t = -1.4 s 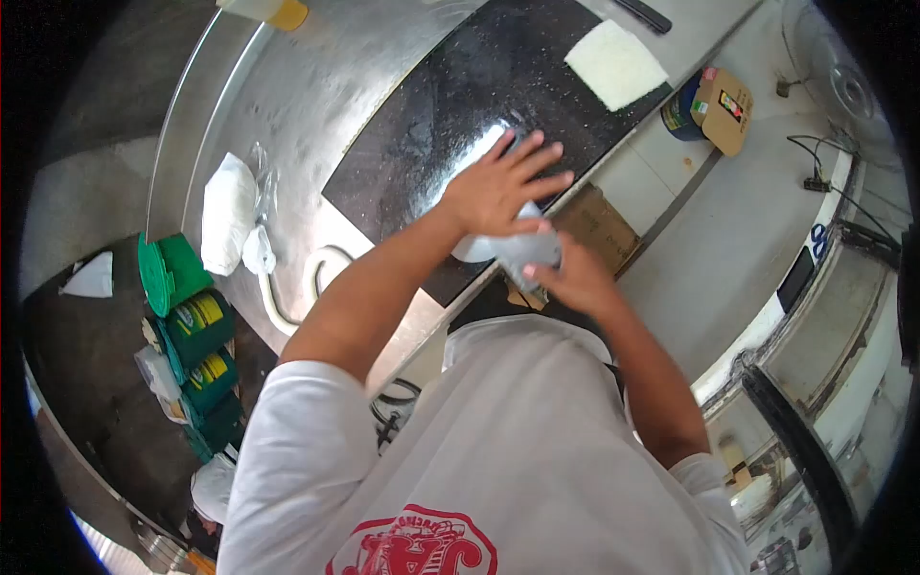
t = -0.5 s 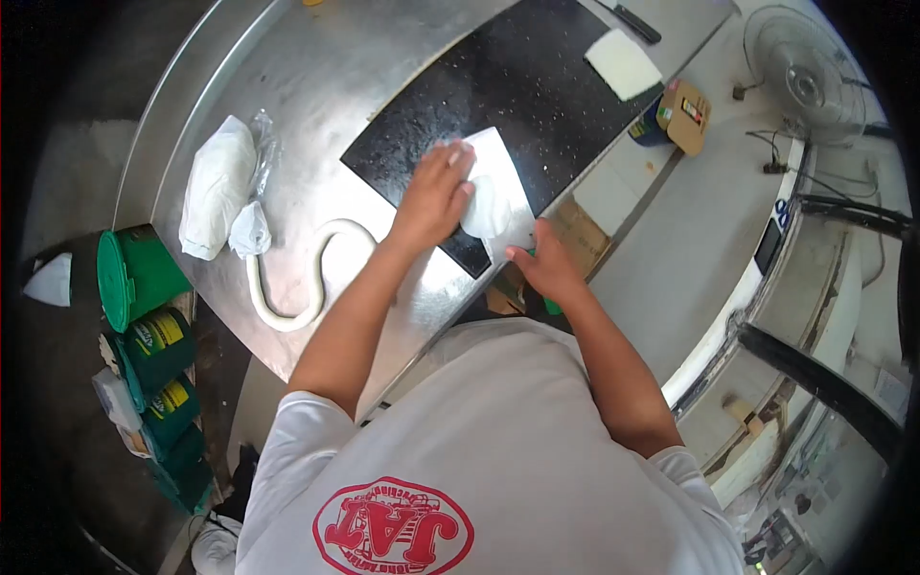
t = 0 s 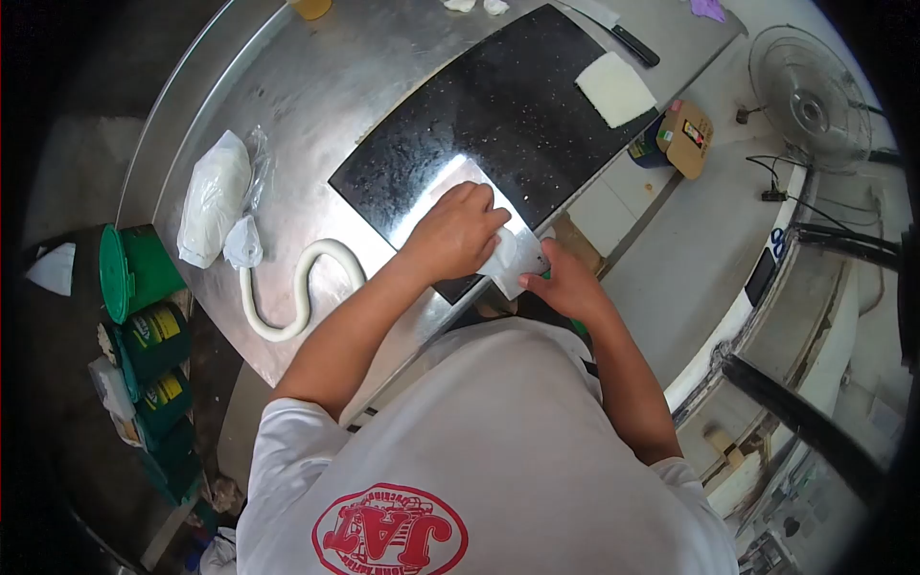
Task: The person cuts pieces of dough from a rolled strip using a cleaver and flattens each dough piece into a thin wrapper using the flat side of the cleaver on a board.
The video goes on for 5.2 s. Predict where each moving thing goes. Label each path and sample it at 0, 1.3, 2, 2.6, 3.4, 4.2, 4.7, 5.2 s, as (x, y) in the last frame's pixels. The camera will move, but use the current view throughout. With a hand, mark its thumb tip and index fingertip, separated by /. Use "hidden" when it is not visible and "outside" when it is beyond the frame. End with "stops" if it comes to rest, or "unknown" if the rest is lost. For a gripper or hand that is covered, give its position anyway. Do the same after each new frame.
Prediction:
green-handled cleaver: (503, 241) (630, 199) (488, 273) (475, 266) (458, 396) (579, 197) (619, 106) (459, 276)
left hand: (491, 242)/(502, 222) (654, 164)/(655, 151) (519, 223)/(504, 242) (476, 212)/(471, 234) (445, 427)/(426, 426) (433, 392)/(434, 390) (397, 378)/(398, 378) (374, 317)/(360, 319)
right hand: (524, 279)/(538, 257) (647, 229)/(638, 216) (536, 280)/(522, 233) (522, 262)/(506, 234) (504, 388)/(470, 372) (606, 254)/(596, 254) (635, 130)/(632, 145) (498, 310)/(499, 295)

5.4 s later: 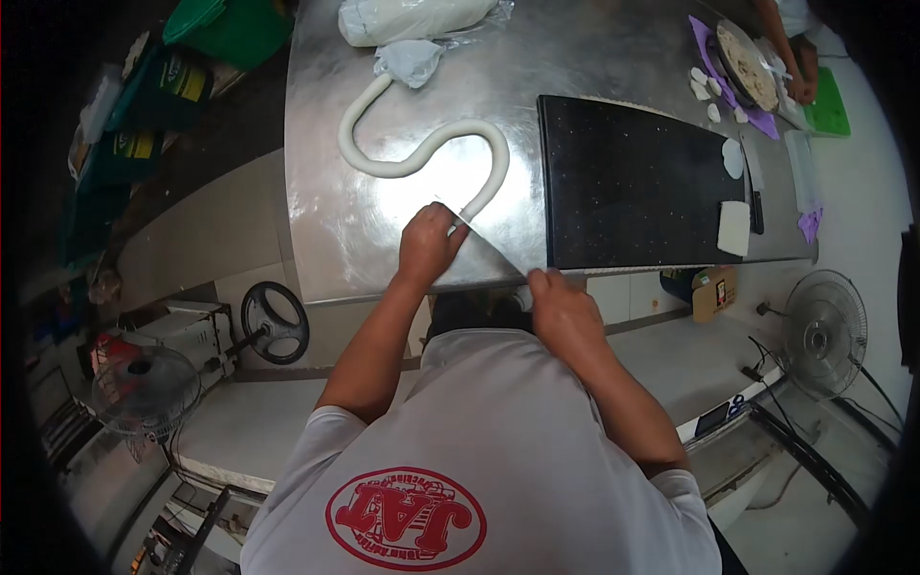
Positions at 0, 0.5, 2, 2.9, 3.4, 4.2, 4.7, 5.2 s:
green-handled cleaver: (492, 247) (580, 307) (610, 264) (616, 280) (620, 283) (666, 253) (598, 237) (594, 228)
round dough wrapper: (454, 226) hidden hidden (627, 223) (627, 223) (627, 223) (602, 209) (596, 210)
rolled dough strip: (424, 151) (513, 138) stops
left hand: (466, 226)/(454, 219) (543, 211)/(521, 216) (620, 289)/(645, 278) (631, 296)/(651, 279) (636, 297)/(660, 279) (692, 248)/(719, 229) (605, 216)/(623, 197) (589, 227)/(588, 210)
right hand: (540, 294)/(537, 280) (597, 349)/(601, 349) (606, 295)/(613, 294) (610, 300)/(621, 298) (609, 311)/(627, 296) (654, 272)/(668, 272) (585, 272)/(601, 280) (599, 271)/(601, 276)

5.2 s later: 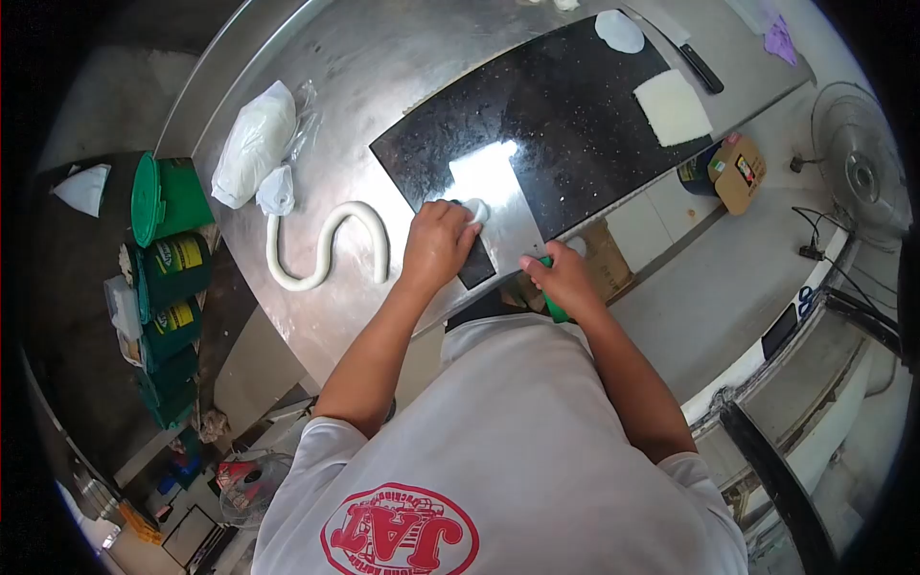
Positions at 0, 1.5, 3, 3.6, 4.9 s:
green-handled cleaver: (503, 218) (495, 197) (495, 197) (530, 234) (402, 304)
round dough wrapper: (473, 213) (525, 248) (545, 255) (642, 81) (609, 35)
left hand: (477, 232)/(467, 217) (505, 274)/(501, 257) (524, 250)/(535, 242) (638, 68)/(637, 61) (373, 294)/(361, 291)
right hand: (522, 262)/(538, 260) (533, 243)/(531, 231) (578, 230)/(570, 234) (553, 274)/(561, 270) (454, 334)/(458, 328)

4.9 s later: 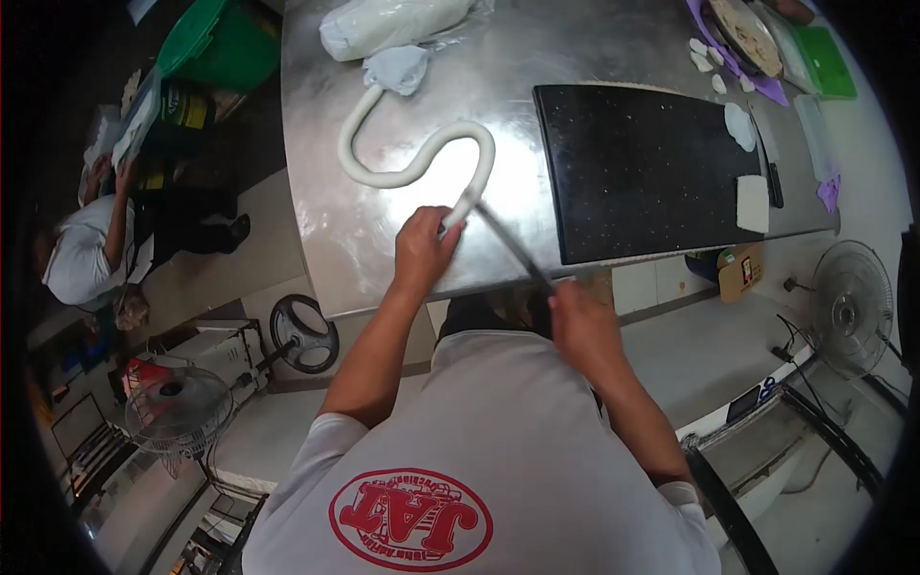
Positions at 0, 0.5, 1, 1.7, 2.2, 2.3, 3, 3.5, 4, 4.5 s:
green-handled cleaver: (515, 247) (540, 292) (791, 258) (629, 239) (640, 237) (641, 236) (627, 265) (637, 268) (631, 258) (641, 227)
round dough wrapper: hidden (446, 213) (532, 211) (630, 215) stops
left hand: (461, 224)/(448, 215) (459, 208)/(443, 222) (650, 251)/(665, 213) (655, 238)/(677, 214) (660, 237)/(683, 223) (661, 239)/(685, 225) (649, 278)/(671, 261) (652, 283)/(677, 264) (652, 274)/(679, 254) (662, 170)/(666, 139)
right hand: (556, 299)/(561, 294) (577, 330)/(582, 320) (771, 276)/(758, 273) (635, 258)/(634, 258) (638, 263)/(645, 257) (634, 266)/(646, 260) (616, 294)/(632, 290) (629, 297)/(640, 294) (621, 293)/(632, 285) (617, 259)/(635, 263)

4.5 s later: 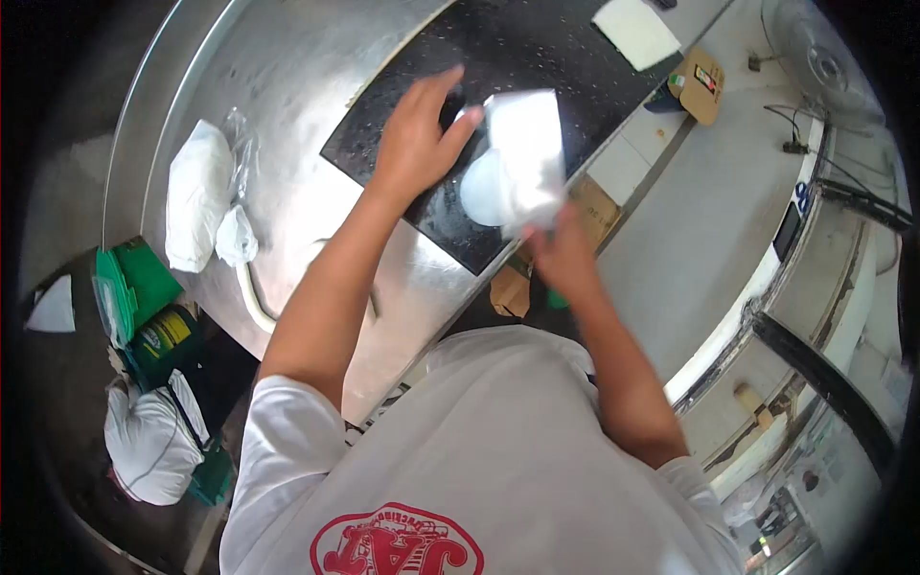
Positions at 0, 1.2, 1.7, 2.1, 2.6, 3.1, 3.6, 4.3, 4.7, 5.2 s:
green-handled cleaver: (529, 170) (629, 169) (701, 136) (622, 79) (381, 325) (537, 285) (643, 57) (540, 201) (537, 188) (543, 181)
round dough wrapper: (486, 190) (656, 122) outside stops
round dough wrapper: hidden hidden hidden hidden (360, 336) hidden hidden (496, 186) stops
rolled dough strip: (262, 316) (262, 316) (262, 316) (304, 303) (298, 301) (305, 282) stops
left hand: (480, 115)/(459, 76) (670, 114)/(673, 73) (516, 20)/(488, 4) (391, 305)/(373, 309) (374, 314)/(361, 313) (439, 260)/(424, 276) (554, 179)/(543, 127) (555, 178)/(562, 123) (554, 171)/(572, 127) (562, 158)/(580, 117)
right hand: (528, 224)/(552, 209) (643, 216)/(649, 201) (712, 187)/(710, 187) (632, 121)/(629, 124) (443, 330)/(439, 320) (583, 321)/(593, 314) (654, 79)/(648, 92) (558, 211)/(559, 202) (548, 216)/(561, 195) (552, 222)/(573, 193)

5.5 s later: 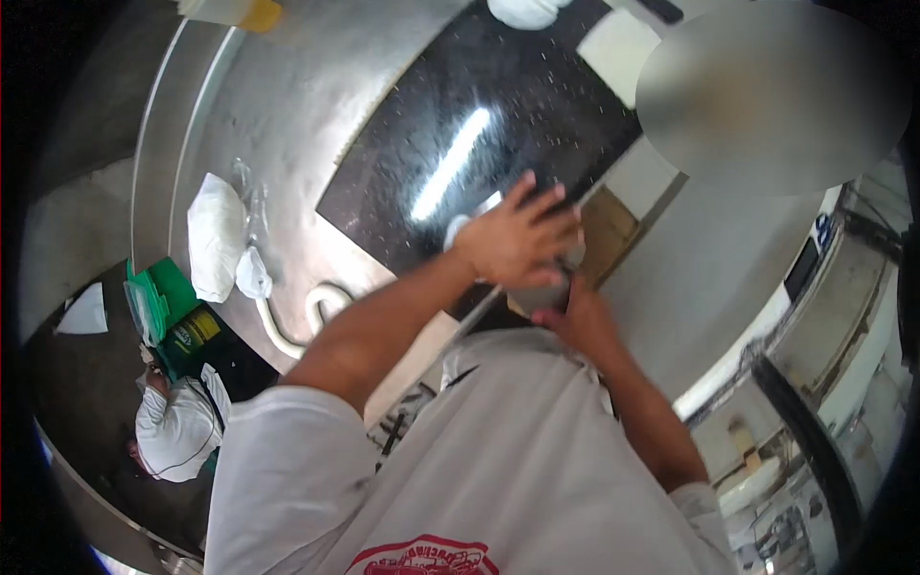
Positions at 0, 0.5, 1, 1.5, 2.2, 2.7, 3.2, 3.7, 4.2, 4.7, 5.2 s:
green-handled cleaver: (532, 270) (547, 268) (540, 259) (485, 256) (480, 242) (498, 221) (505, 203) (477, 221) stops
round dough wrapper: (460, 233) (460, 233) (460, 233) (454, 267) (452, 257) (448, 253) (448, 261) (440, 281) (440, 290) (441, 288) (441, 302)
left hand: (553, 275)/(576, 231) (568, 274)/(587, 229) (565, 258)/(583, 209) (466, 204)/(459, 165) (456, 260)/(451, 226) (448, 246)/(431, 226) (440, 257)/(432, 249) (426, 284)/(423, 276) (425, 288)/(418, 269) (425, 292)/(410, 259) (414, 297)/(410, 279)
right hand: (537, 314)/(567, 276) (556, 308)/(577, 267) (548, 297)/(572, 261) (494, 300)/(521, 281) (514, 280)/(533, 259) (521, 271)/(540, 257) (546, 250)/(564, 229) (448, 287)/(445, 271) (431, 287)/(434, 277) (440, 286)/(440, 278) (441, 292)/(440, 285)

